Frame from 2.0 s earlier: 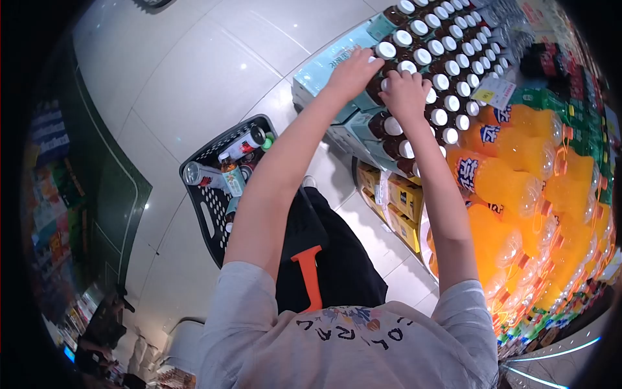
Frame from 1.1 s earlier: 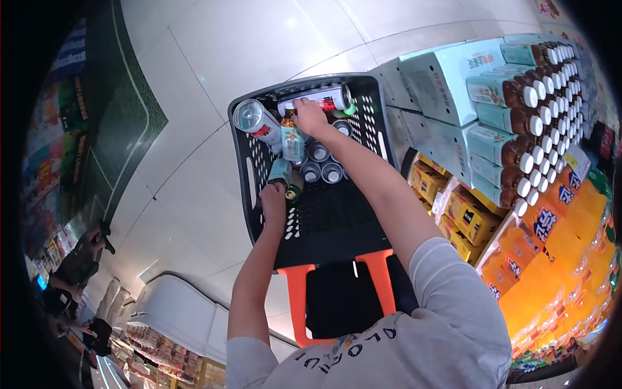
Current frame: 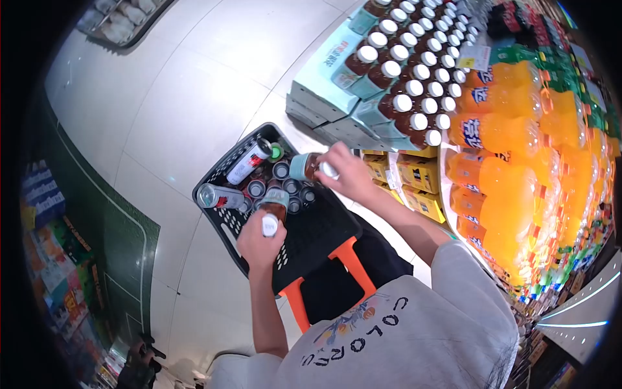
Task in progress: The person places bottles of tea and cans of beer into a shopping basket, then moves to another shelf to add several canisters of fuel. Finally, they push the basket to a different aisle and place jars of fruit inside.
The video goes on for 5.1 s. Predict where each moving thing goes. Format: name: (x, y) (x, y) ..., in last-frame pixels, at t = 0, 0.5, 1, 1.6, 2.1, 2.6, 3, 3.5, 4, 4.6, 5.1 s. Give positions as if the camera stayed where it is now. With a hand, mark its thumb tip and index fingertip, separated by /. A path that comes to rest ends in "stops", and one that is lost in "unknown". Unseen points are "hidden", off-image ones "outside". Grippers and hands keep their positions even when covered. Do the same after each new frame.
black shopping basket with orange handle: (277, 209) (277, 209) (277, 209) (277, 209) (277, 209) (277, 209) (277, 211) (274, 211) (264, 201) (257, 186) (255, 189)
tea bottle with white cap and pale blue label: (274, 208) (345, 82) (351, 71) (342, 72) (348, 75) (343, 79) stops
tea bottle with white cap and pale blue label: (310, 167) (374, 90) (365, 87) (367, 90) (370, 89) (366, 93) stops
left hand: (278, 223)/(266, 214) (344, 88)/(346, 72) (353, 78)/(355, 60) (352, 81)/(344, 56) (366, 79)/(340, 56) (262, 256)/(248, 248) (302, 316)/(299, 307) (297, 310)/(298, 305) (286, 296)/(287, 301) (254, 277)/(265, 277) (289, 306)/(278, 291)
right hand: (319, 175)/(323, 163) (374, 91)/(385, 78) (365, 93)/(375, 75) (369, 97)/(384, 81) (370, 98)/(385, 80) (357, 216)/(358, 199) (344, 222)/(350, 213) (342, 217)/(348, 217) (332, 206)/(338, 208) (320, 203)/(336, 192) (323, 254)/(325, 243)

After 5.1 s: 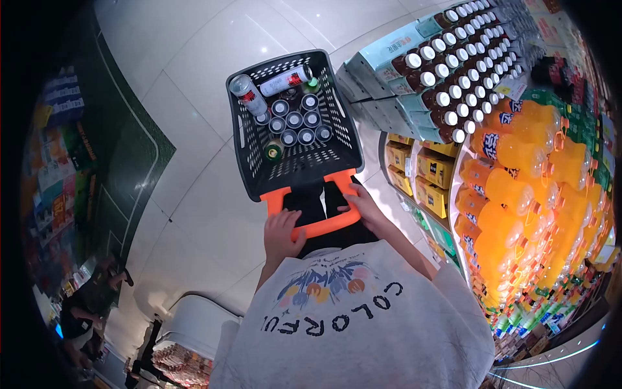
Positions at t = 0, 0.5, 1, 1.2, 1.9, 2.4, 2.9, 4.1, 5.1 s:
black shopping basket with orange handle: (294, 129) (292, 124) (288, 97) (287, 84) (286, 30) (305, 0) outside outside outside
large silver beer can with red logo: (249, 95) (249, 95) (249, 95) (249, 95) (249, 95) (249, 95) (249, 95) (249, 95) outside
left hand: (303, 229)/(298, 212) (307, 223)/(291, 223) (291, 186)/(275, 185) (280, 167)/(263, 165) (253, 61)/(242, 59) (259, 3)/(248, 0) outside outside outside
right hand: (346, 193)/(348, 187) (342, 183)/(336, 187) (333, 147)/(328, 152) (325, 136)/(325, 141) (310, 65)/(304, 66) (309, 22)/(307, 19) outside outside outside

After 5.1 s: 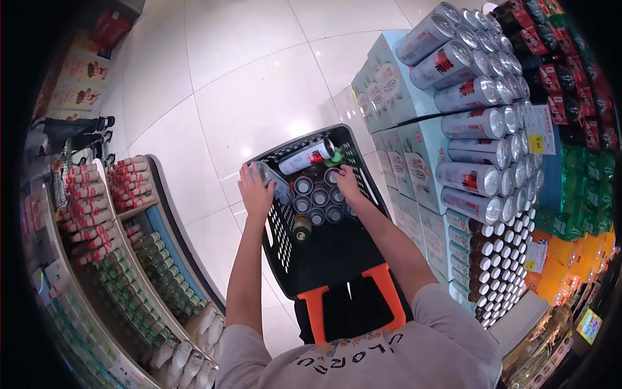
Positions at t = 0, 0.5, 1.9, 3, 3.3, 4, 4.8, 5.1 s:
large silver beer can with red logo: (270, 181) (278, 172) (276, 197) (459, 109) (459, 112) (455, 110) stops
large silver beer can with red logo: (306, 158) (311, 162) (314, 175) (448, 139) (446, 144) (455, 139) stops
left hand: (272, 181)/(256, 164) (294, 180)/(282, 164) (290, 205)/(246, 189) (474, 133)/(471, 94) (470, 134)/(470, 97) (438, 128)/(445, 91) (312, 312)/(321, 309) (313, 304)/(314, 302)
right hand: (331, 172)/(340, 162) (315, 148)/(330, 147) (340, 193)/(356, 157) (477, 152)/(501, 141) (474, 152)/(500, 145) (435, 232)/(454, 210) (381, 292)/(378, 287) (382, 285)/(375, 282)

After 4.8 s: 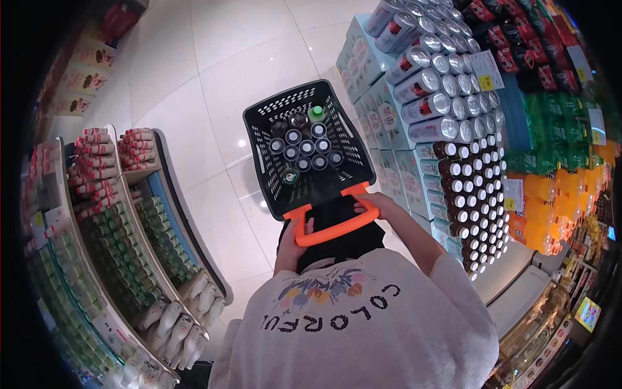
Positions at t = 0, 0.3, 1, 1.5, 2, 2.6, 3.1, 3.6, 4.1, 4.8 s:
black shopping basket with orange handle: (307, 154) (307, 149) (294, 110) (287, 73) (296, 40) (316, 8) outside outside outside outside
left hand: (296, 218)/(304, 218) (296, 207)/(298, 208) (265, 141)/(272, 142) (255, 79)/(261, 79) (251, 27)/(258, 27) outside outside outside outside outside
right hand: (356, 195)/(355, 197) (357, 189)/(351, 191) (332, 129)/(329, 130) (315, 72)/(311, 74) (304, 34)/(299, 33) outside outside outside outside outside

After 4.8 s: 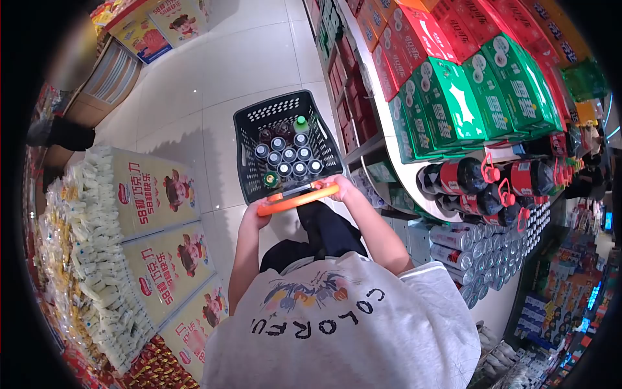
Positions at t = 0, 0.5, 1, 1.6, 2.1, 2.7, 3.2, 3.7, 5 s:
black shopping basket with orange handle: (287, 153) (276, 108) (270, 80) (269, 55) (267, 32) (267, 13) stops
tall gray metal canister with screw cap: (315, 166) (315, 166) (315, 166) (315, 166) (315, 166) (315, 166) (315, 166) (286, 32) (285, 20)
tall gray metal canister with screw cap: (299, 168) (299, 168) (299, 168) (299, 168) (299, 168) (299, 168) (299, 168) (276, 36) (274, 20)
left hand: (266, 197)/(271, 196) (251, 135)/(260, 135) (245, 94)/(253, 95) (238, 62)/(245, 65) (241, 28)/(247, 30) (244, 8)/(246, 12) (252, 2)/(251, 2) (272, 37)/(277, 35) (271, 23)/(272, 20)
right hand: (324, 181)/(314, 182) (305, 126)/(298, 127) (295, 85)/(287, 89) (287, 56)/(281, 58) (282, 26)/(279, 29) (282, 0)/(280, 5) outside (286, 32)/(289, 31) (282, 22)/(286, 20)

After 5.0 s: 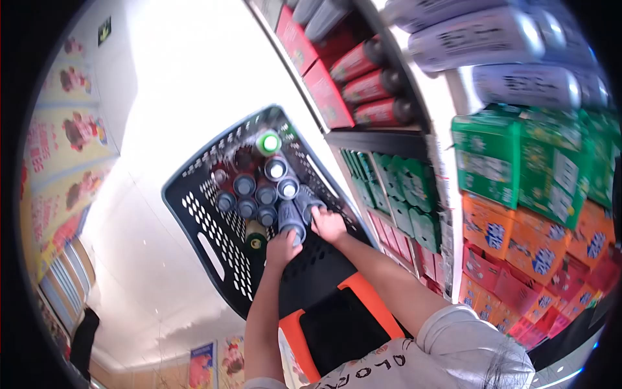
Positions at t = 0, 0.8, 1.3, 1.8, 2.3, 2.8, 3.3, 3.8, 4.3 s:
tall gray metal canister with screw cap: (309, 204) (448, 300) (574, 149) (553, 119) (537, 128) (533, 115) (523, 107) (533, 98) (540, 82)
tall gray metal canister with screw cap: (291, 220) (306, 323) (316, 342) (312, 341) (300, 343) (298, 339) (313, 337) hidden hidden
left hand: (299, 245)/(293, 233) (312, 346)/(295, 343) (322, 362)/(304, 364) (317, 362)/(297, 366) (306, 363)/(284, 365) (305, 359)/(285, 361) (319, 362)/(285, 364) unknown
right hand: (312, 223)/(316, 212) (474, 293)/(483, 271) (598, 158)/(599, 141) (580, 109)/(582, 99) (564, 115)/(567, 102) (556, 105)/(566, 102) (547, 89)/(556, 88) (550, 90)/(558, 92) (550, 91)/(560, 94)

